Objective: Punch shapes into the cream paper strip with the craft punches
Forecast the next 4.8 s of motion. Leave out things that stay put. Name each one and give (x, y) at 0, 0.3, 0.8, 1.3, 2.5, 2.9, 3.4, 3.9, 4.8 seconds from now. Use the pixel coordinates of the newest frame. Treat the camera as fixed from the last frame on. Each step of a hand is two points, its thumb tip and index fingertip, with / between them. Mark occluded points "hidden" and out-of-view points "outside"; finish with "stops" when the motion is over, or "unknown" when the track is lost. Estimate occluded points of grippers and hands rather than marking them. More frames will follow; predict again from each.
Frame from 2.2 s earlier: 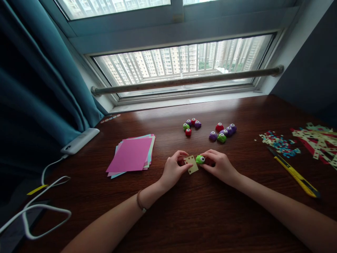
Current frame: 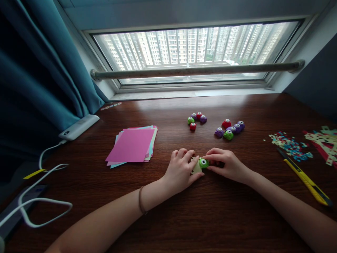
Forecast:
left hand: (203, 174)/(201, 158) (204, 174)/(202, 158) (200, 170)/(201, 158) (206, 182)/(210, 155) (206, 177)/(207, 161) (206, 176)/(206, 162) (206, 176)/(208, 162) (206, 177)/(210, 154) (201, 164)/(199, 167)
right hand: (209, 167)/(202, 161) (209, 169)/(203, 161) (209, 167)/(204, 160) (213, 152)/(210, 145) (189, 139)/(194, 135) (190, 140)/(194, 137) (189, 139)/(193, 137) (212, 148)/(208, 144) (214, 167)/(209, 160)

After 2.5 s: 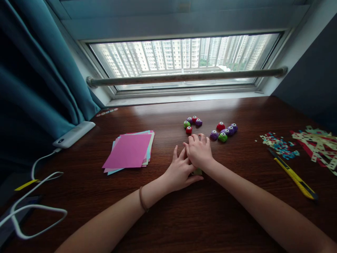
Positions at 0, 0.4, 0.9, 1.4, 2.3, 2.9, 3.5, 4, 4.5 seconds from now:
cream paper strip: hidden hidden hidden (196, 172) (196, 168) (195, 164) (196, 164) (185, 151) (185, 151)
green craft punch: (202, 166) (202, 166) (202, 166) (202, 166) (202, 165) (219, 144) (218, 147) (224, 140) (221, 140)
left hand: (203, 179)/(203, 163) (202, 178)/(203, 164) (202, 177)/(204, 164) (203, 179)/(206, 157) (197, 167)/(196, 170) (194, 164)/(192, 169) (195, 166)/(191, 170) (186, 154)/(184, 153) (186, 153)/(183, 153)
right hand: (185, 143)/(190, 139) (186, 143)/(190, 140) (185, 143)/(189, 141) (207, 150)/(204, 147) (210, 169)/(205, 163) (223, 148)/(220, 143) (224, 149)/(218, 146) (226, 144)/(227, 140) (222, 144)/(227, 143)

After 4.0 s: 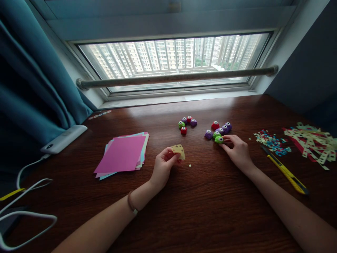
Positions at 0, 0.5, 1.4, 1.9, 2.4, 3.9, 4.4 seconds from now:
cream paper strip: (179, 152) (179, 152) (179, 153) (182, 155) (184, 158) (191, 167) (190, 167)
left hand: (180, 155)/(178, 154) (180, 154)/(177, 154) (180, 156)/(177, 155) (183, 158)/(180, 158) (184, 158)/(183, 161) (188, 169)/(189, 168) (188, 169)/(189, 168)
right hand: (220, 143)/(221, 139) (217, 144)/(221, 143) (200, 159)/(200, 159) (277, 131)/(277, 130) (233, 141)/(231, 137) (195, 160)/(194, 161) (190, 123)/(186, 124)

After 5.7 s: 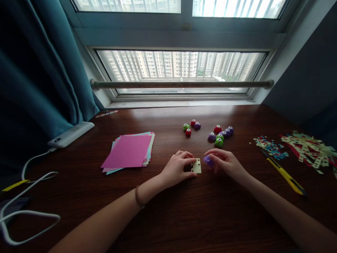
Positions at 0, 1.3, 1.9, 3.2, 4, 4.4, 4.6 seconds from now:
purple craft punch: (209, 161) (203, 166) (201, 167) (200, 171) (203, 171) (204, 169) (210, 161)
left hand: (197, 176)/(200, 162) (198, 172)/(200, 162) (198, 173)/(199, 162) (197, 174)/(199, 152) (196, 176)/(200, 155) stops
right hand: (210, 157)/(207, 156) (205, 172)/(203, 163) (206, 171)/(201, 162) (197, 145)/(195, 138) (208, 154)/(204, 148) (207, 171)/(203, 157) (212, 164)/(209, 152)

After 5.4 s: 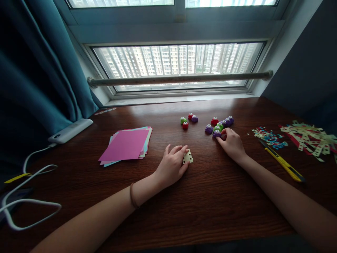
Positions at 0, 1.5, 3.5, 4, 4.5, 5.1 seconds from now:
cream paper strip: (188, 157) (187, 157) (187, 158) (184, 162) (184, 165) (181, 160)
left hand: (188, 162)/(189, 147) (184, 161)/(188, 147) (186, 163)/(187, 149) (188, 161)/(183, 147) (184, 165)/(182, 159) (181, 160)/(184, 153)
right hand: (218, 137)/(221, 135) (195, 158)/(196, 160) unknown

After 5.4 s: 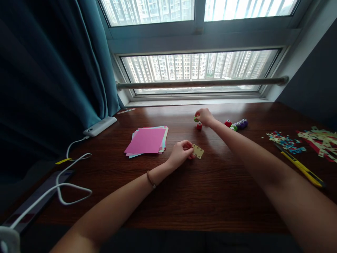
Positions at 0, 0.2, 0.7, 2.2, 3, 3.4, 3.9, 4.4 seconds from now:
cream paper strip: (197, 151) (198, 151) (203, 152) (205, 154) (206, 158) stops
green craft punch: (197, 119) (204, 125) (217, 154) (214, 152) (212, 156) (212, 156) (213, 157) (212, 160)
left hand: (195, 149)/(194, 149) (196, 150)/(192, 149) (201, 152)/(196, 152) (202, 155)/(199, 157) (202, 157)/(200, 160) (203, 157)/(200, 160) (205, 159)/(199, 160) (208, 159)/(207, 141)
right hand: (195, 119)/(196, 117) (204, 127)/(202, 122) (221, 156)/(215, 156) (215, 156)/(214, 152) (215, 159)/(212, 155) (216, 159)/(213, 155) (207, 138)/(204, 136) (204, 142)/(208, 141)

